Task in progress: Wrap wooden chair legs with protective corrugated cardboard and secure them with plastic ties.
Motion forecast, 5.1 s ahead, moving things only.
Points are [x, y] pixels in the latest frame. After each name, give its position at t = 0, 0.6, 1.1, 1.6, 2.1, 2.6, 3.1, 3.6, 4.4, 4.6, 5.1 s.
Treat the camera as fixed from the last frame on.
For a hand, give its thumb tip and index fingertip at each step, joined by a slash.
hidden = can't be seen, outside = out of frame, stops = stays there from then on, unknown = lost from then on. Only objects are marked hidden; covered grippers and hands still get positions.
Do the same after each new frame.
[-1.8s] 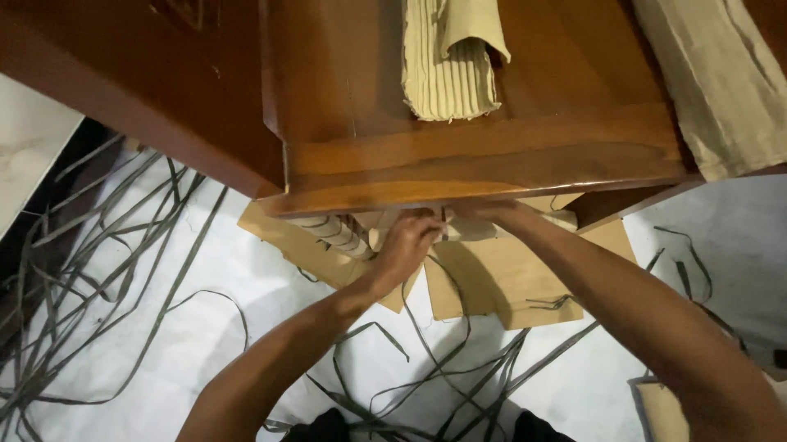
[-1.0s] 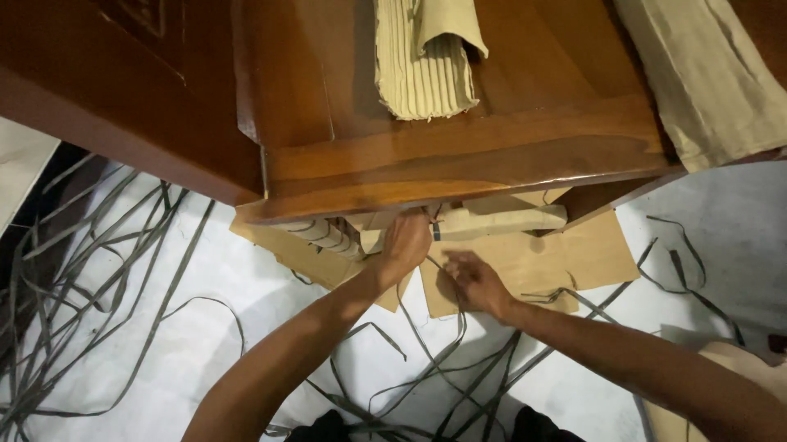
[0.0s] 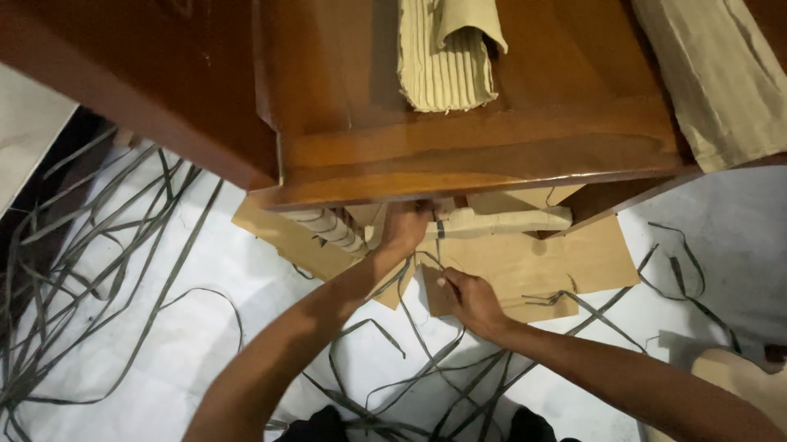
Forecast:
left hand: [428, 215]/[427, 220] [432, 206]/[425, 200] [432, 205]/[431, 201] [429, 229]/[422, 220] [432, 227]/[428, 226] [424, 216]/[424, 221] [427, 221]/[427, 216] [429, 223]/[424, 218] [437, 248]/[431, 247] [432, 246]/[425, 250] [427, 216]/[424, 220]
right hand: [444, 286]/[441, 286] [445, 213]/[444, 209] [441, 206]/[437, 207] [436, 213]/[436, 221] [438, 225]/[442, 228] [456, 224]/[433, 213] [456, 218]/[444, 212] [458, 220]/[447, 214] [441, 201]/[445, 196] [451, 210]/[454, 197] [442, 231]/[435, 227]

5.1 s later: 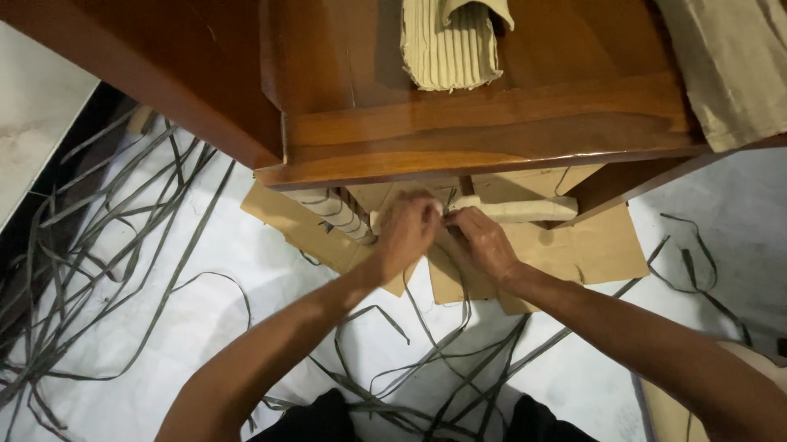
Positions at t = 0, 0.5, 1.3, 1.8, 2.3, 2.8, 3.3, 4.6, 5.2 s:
left hand: [438, 214]/[434, 218] [448, 208]/[443, 205] [449, 206]/[447, 205] [443, 205]/[447, 200] [450, 205]/[449, 202] [444, 206]/[441, 204] [438, 205]/[442, 201] [440, 211]/[440, 209] [438, 206]/[436, 200]
right hand: [452, 229]/[446, 225] [451, 227]/[446, 225] [459, 205]/[462, 205] [460, 209]/[460, 202] [454, 199]/[456, 200] [456, 203]/[454, 204] [455, 207]/[457, 211] [456, 208]/[454, 209] [471, 198]/[468, 198]

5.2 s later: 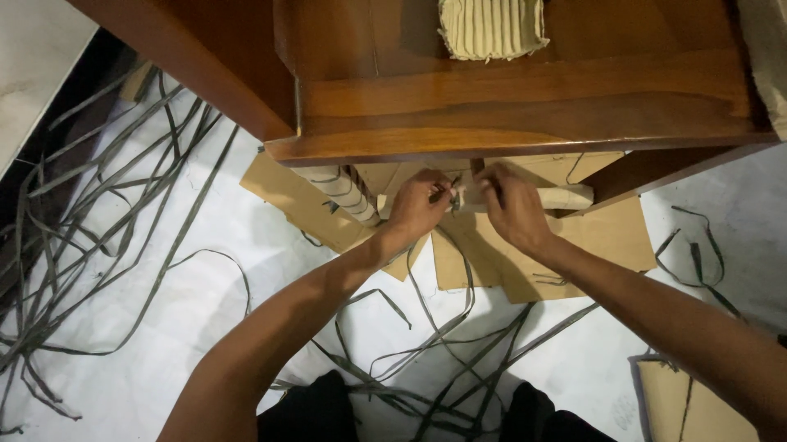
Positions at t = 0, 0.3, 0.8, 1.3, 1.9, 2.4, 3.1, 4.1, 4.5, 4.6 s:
left hand: [449, 194]/[448, 188] [451, 191]/[445, 185] [454, 191]/[449, 189] [443, 194]/[445, 192] [434, 200]/[438, 196] [448, 190]/[442, 193] [442, 196]/[437, 200] [449, 204]/[444, 195] [458, 215]/[436, 220] [459, 213]/[439, 215]
right hand: [484, 188]/[481, 188] [468, 217]/[465, 212] [457, 216]/[459, 219] [461, 195]/[465, 203] [457, 188]/[455, 189] [444, 189]/[455, 199] [447, 187]/[456, 190] [451, 201]/[465, 195] [461, 210]/[473, 203] [462, 210]/[474, 203]

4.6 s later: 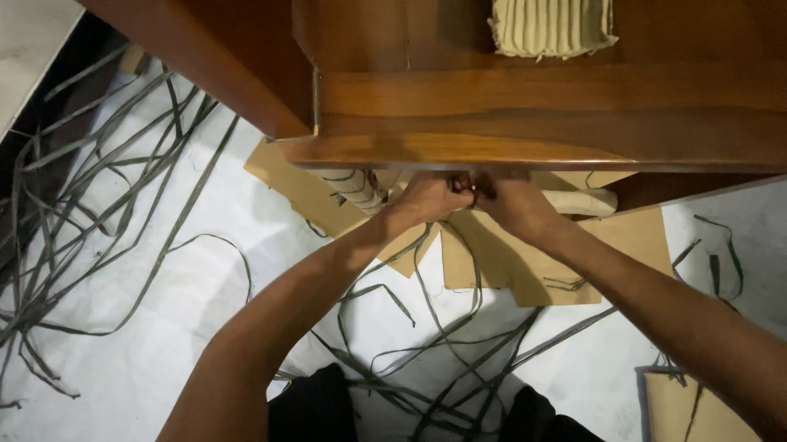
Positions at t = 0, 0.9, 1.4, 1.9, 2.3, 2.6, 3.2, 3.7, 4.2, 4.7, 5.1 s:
short dark plastic tie: [473, 195] [460, 202] [464, 202] [465, 201] [473, 202] [472, 200] [479, 197] [514, 188] stops
short dark plastic tie: [738, 260] [738, 260] [738, 260] [738, 260] [738, 260] [738, 260] [738, 260] [738, 260] [681, 229] [693, 217] [512, 243]
left hand: [470, 207]/[448, 207] [474, 198]/[457, 203] [465, 201]/[460, 197] [475, 206]/[458, 200] [470, 203]/[458, 201] [465, 200]/[455, 200] [457, 182]/[451, 186] [435, 187]/[434, 182] [425, 229]/[434, 221] [424, 229]/[436, 216] [407, 226]/[417, 197]
right hand: [474, 205]/[487, 197] [480, 211]/[486, 201] [479, 213]/[482, 195] [479, 206]/[482, 195] [484, 194]/[491, 193] [486, 198]/[487, 193] [489, 199]/[489, 192] [495, 247]/[496, 242] [681, 234]/[698, 231] [694, 223]/[698, 230] [508, 255]/[511, 253]

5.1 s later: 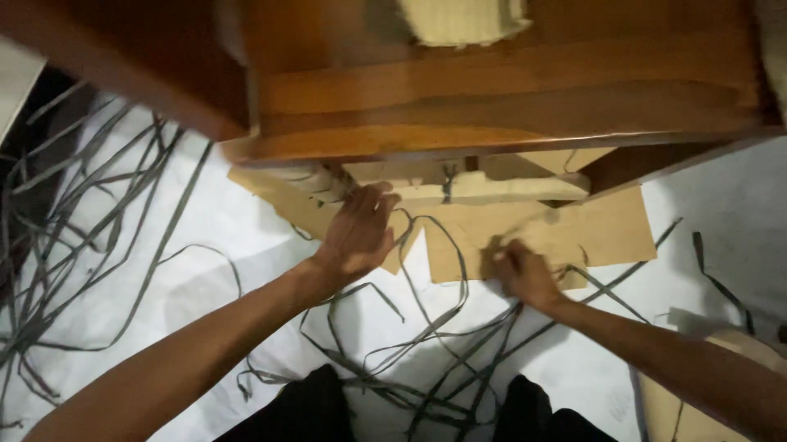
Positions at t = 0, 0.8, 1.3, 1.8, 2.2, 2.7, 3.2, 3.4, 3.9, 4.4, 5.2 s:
short dark plastic tie: [504, 246] [453, 212] [438, 221] [435, 208] [453, 197] [458, 186] [452, 185] [452, 190] [443, 216] [440, 227] [460, 198]
left hand: [395, 231]/[404, 202] [448, 203]/[449, 184] [442, 175]/[429, 189] [439, 183]/[435, 177] [446, 192]/[447, 185] [453, 207]/[451, 206] [436, 177]/[430, 196] [447, 173]/[445, 190] [438, 196]/[437, 212] [431, 202]/[424, 213] [446, 190]/[442, 193]
right hand: [502, 257]/[505, 256] [453, 209]/[449, 207] [441, 212]/[439, 209] [436, 214]/[427, 216] [462, 198]/[451, 208] [460, 161]/[467, 161] [474, 176]/[476, 162] [456, 213]/[450, 215] [434, 213]/[422, 207] [423, 227]/[421, 225] [457, 219]/[452, 213]

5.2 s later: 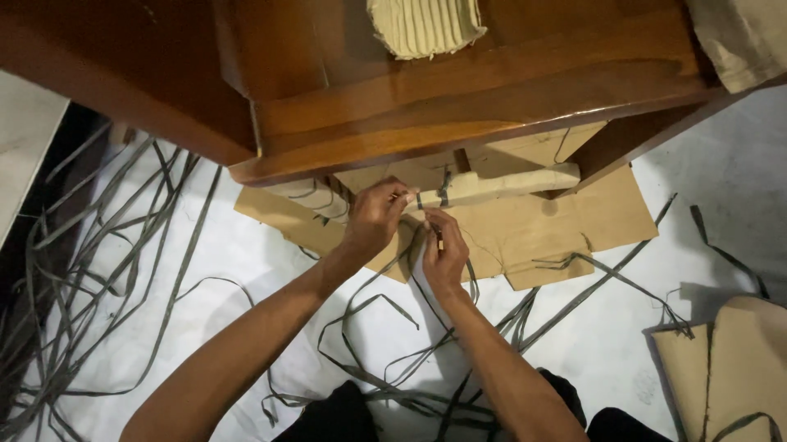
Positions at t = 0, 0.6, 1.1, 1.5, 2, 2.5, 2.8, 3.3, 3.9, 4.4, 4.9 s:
short dark plastic tie: [419, 201] [421, 202] [424, 204] [428, 211] [430, 214] [432, 217] [430, 214] [433, 211] [427, 204] [429, 208] [424, 204]
left hand: [414, 195]/[411, 198] [426, 219]/[422, 217] [423, 211]/[429, 200] [419, 210]/[419, 211] [432, 205]/[423, 210] [431, 204]/[419, 218] [434, 208]/[427, 207] [424, 193]/[424, 192] [416, 200]/[418, 196] [430, 207]/[427, 201] [423, 206]/[424, 194]
right hand: [431, 221]/[425, 216] [425, 212]/[418, 209] [430, 209]/[419, 221] [434, 206]/[429, 217] [432, 220]/[432, 217] [435, 216]/[433, 219] [436, 216]/[433, 219] [438, 226]/[439, 231] [429, 224]/[428, 223] [428, 224]/[422, 228] [415, 234]/[417, 230]

